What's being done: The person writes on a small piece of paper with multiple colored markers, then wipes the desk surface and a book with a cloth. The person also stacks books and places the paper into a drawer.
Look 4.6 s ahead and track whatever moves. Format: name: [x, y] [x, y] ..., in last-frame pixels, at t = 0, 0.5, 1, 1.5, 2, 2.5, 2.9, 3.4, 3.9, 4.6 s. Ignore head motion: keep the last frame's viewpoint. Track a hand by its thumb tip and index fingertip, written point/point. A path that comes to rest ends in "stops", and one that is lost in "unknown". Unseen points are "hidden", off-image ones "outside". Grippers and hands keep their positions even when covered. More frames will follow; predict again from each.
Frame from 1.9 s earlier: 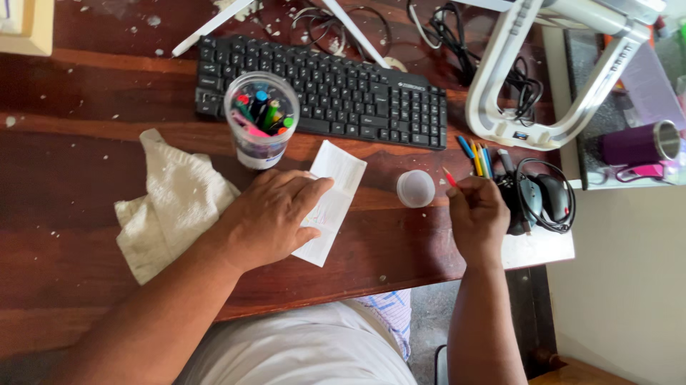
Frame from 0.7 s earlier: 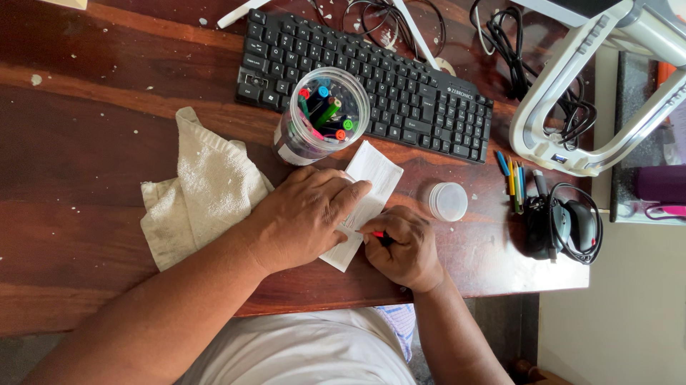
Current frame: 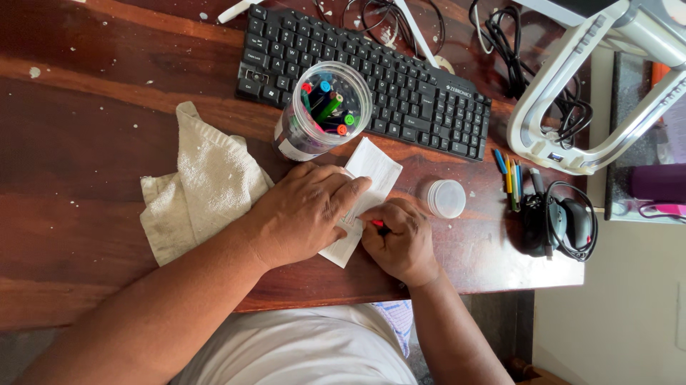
red colored pencil: [375, 222] [424, 193] [399, 176] [366, 152] [321, 120] stops
blue colored pencil: [499, 161] [499, 161] [499, 161] [499, 161] [499, 161] [488, 158] [477, 183] [463, 205] [466, 203] [439, 228]
right hand: [367, 223]/[370, 217] [428, 203]/[424, 190] [358, 102]/[382, 82] [422, 206]/[423, 204] [500, 182]/[506, 168] [492, 163]/[494, 161] [496, 173]/[498, 172] [464, 209]/[472, 196] [470, 204]/[472, 197] [435, 234]/[439, 224]

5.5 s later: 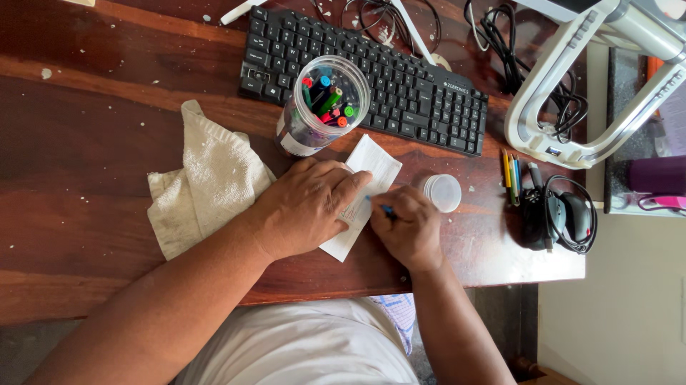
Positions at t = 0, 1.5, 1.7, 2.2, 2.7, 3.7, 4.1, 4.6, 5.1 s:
blue colored pencil: [385, 209] hidden [309, 112] stops
yellow colored pencil: [507, 169] [507, 169] [507, 169] [507, 169] [486, 172] [396, 223] [378, 219] [379, 213] [401, 218]
left hand: [344, 228]/[365, 173] [337, 232]/[358, 193] [336, 228]/[356, 192] [339, 227]/[355, 192] [339, 227]/[356, 191] [342, 229]/[357, 189] [342, 228]/[358, 187] [342, 226]/[359, 185] [343, 228]/[364, 185]
right hand: [377, 208]/[381, 206] [416, 169]/[414, 163] [448, 194]/[449, 188] [484, 189]/[486, 180] [488, 185]/[493, 172] [397, 223]/[397, 218] [378, 217]/[378, 216] [383, 212]/[383, 210] [407, 218]/[406, 210]

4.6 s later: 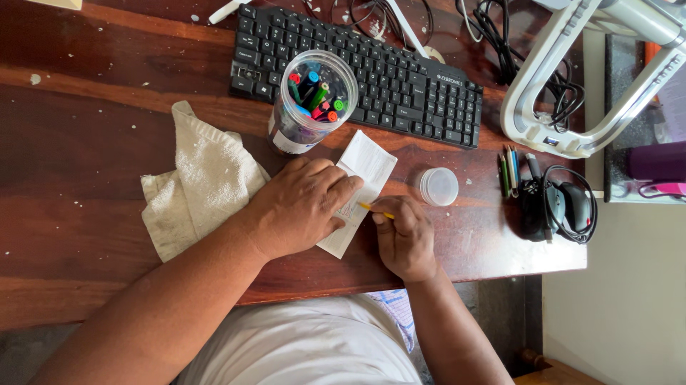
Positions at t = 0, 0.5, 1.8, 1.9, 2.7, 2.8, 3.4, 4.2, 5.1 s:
yellow colored pencil: [376, 211] [398, 216] [304, 103] stops
green colored pencil: [504, 176] [504, 176] [504, 176] [503, 175] [498, 169] [493, 179] [493, 181] [387, 224] [383, 215]
right hand: [380, 210]/[381, 208] [405, 215]/[403, 207] [423, 118]/[426, 107] [444, 145]/[450, 142] [491, 191]/[502, 181] [487, 189]/[500, 179] [491, 193]/[493, 191] [374, 217]/[376, 218] [372, 208]/[377, 210]

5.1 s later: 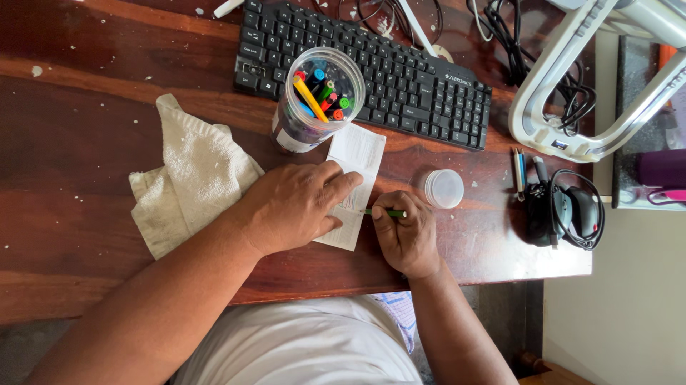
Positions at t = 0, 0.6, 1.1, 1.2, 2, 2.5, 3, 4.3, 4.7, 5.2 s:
green colored pencil: [386, 213] [381, 200] [420, 191] [414, 188] [416, 107] [335, 91] hidden hidden hidden hidden
dark blue colored pencil: [524, 169] [524, 169] [524, 169] [524, 169] [524, 169] [524, 169] [524, 169] [498, 172] [496, 173] [436, 217]
left hand: [337, 227]/[356, 176] [339, 230]/[338, 197] [328, 235]/[354, 190] [329, 233]/[358, 186] [329, 239]/[357, 180] [327, 238]/[357, 178] [324, 234]/[346, 177] [326, 228]/[344, 176] stops
right hand: [375, 206]/[379, 208] [370, 199]/[374, 195] [416, 191]/[416, 187] [411, 189]/[416, 185] [408, 111]/[406, 95] [414, 106]/[420, 92] [483, 202]/[481, 193] [495, 184]/[510, 169] [498, 184]/[504, 178] [425, 235]/[427, 203]

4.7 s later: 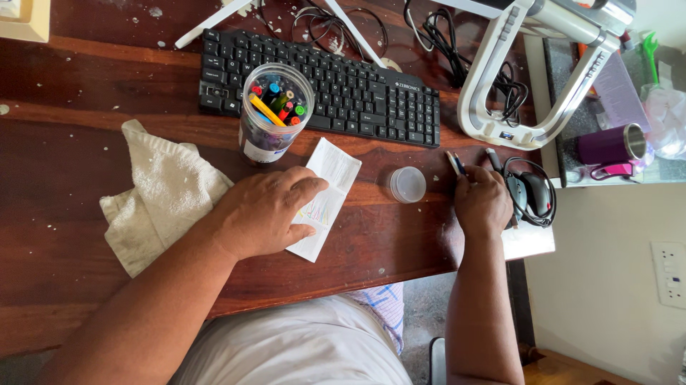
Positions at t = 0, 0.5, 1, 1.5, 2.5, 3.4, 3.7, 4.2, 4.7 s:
dark blue colored pencil: [461, 166] [404, 210] [347, 220] [350, 216] [386, 176] hidden hidden hidden hidden
light blue colored pencil: [457, 165] [457, 165] [457, 165] [457, 165] [457, 165] [457, 165] [457, 165] [462, 171] [415, 197]
right hand: [464, 175]/[469, 169] [399, 228]/[397, 199] [351, 219]/[343, 217] [348, 216]/[342, 216] [399, 184]/[401, 172] [378, 181]/[381, 176] [449, 187]/[451, 181] [454, 177]/[463, 176] [414, 197]/[425, 193]

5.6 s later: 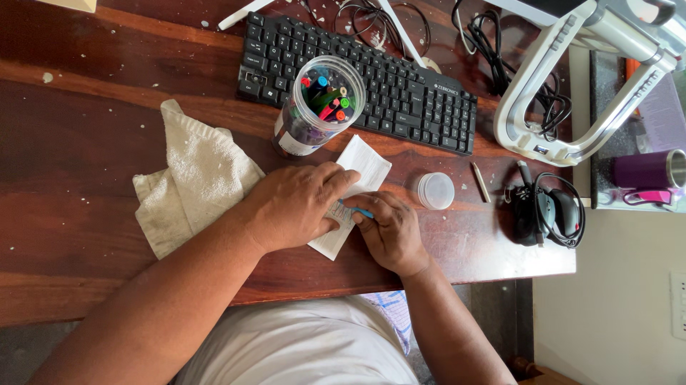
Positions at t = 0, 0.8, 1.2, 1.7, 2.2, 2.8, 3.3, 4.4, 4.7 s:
light blue colored pencil: [361, 213] [382, 207] [372, 219] [350, 222] [368, 225] [416, 186] [395, 93] [311, 91] [311, 91]
short beige pencil: [480, 182] [480, 182] [480, 182] [480, 182] [480, 182] [480, 182] hidden [476, 177] [456, 189]
right hand: [354, 214]/[352, 202] [377, 207]/[373, 204] [366, 217]/[363, 213] [343, 222]/[338, 208] [361, 220]/[360, 219] [415, 195]/[411, 183] [368, 102]/[388, 83] [483, 186]/[487, 186] [469, 198]/[469, 193]

